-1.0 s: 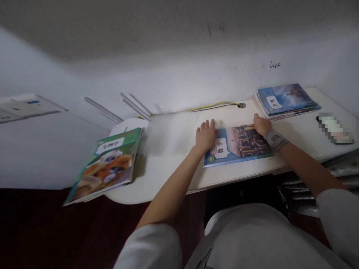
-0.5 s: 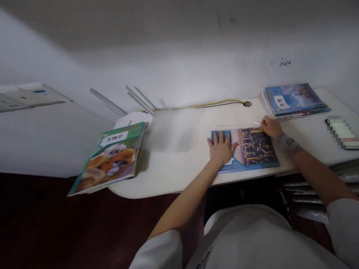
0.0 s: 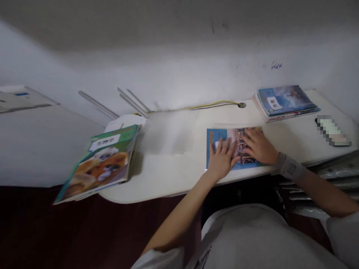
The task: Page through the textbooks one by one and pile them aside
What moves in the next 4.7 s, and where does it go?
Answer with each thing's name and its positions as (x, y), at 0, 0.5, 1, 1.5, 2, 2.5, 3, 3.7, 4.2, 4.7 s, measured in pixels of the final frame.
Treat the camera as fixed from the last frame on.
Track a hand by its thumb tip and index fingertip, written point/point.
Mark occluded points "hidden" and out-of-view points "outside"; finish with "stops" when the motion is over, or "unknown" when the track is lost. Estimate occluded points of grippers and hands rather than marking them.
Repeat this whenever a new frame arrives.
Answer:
blue math textbook with a clear plastic cover: (238, 148) (238, 148) (238, 149) (239, 150) (244, 120) (238, 150) (243, 141) (241, 139) (241, 138) (240, 143)
left hand: (238, 155)/(234, 141) (209, 135)/(209, 134) (212, 130)/(214, 132) (212, 132)/(214, 134) (185, 131)/(204, 147) (211, 167)/(207, 179) (185, 170)/(188, 176) (239, 168)/(238, 163) (238, 163)/(238, 158) (243, 175)/(242, 166)
right hand: (244, 149)/(241, 137) (262, 132)/(263, 130) (260, 126)/(259, 126) (242, 172)/(235, 169) (254, 112)/(250, 103) (238, 136)/(234, 130) (239, 158)/(235, 149) (245, 156)/(242, 143) (254, 159)/(250, 153) (251, 163)/(246, 154)

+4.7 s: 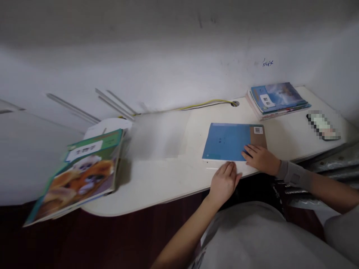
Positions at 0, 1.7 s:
left hand: (240, 174)/(238, 166) (226, 144)/(224, 133)
right hand: (247, 162)/(242, 154) (225, 139)/(222, 128)

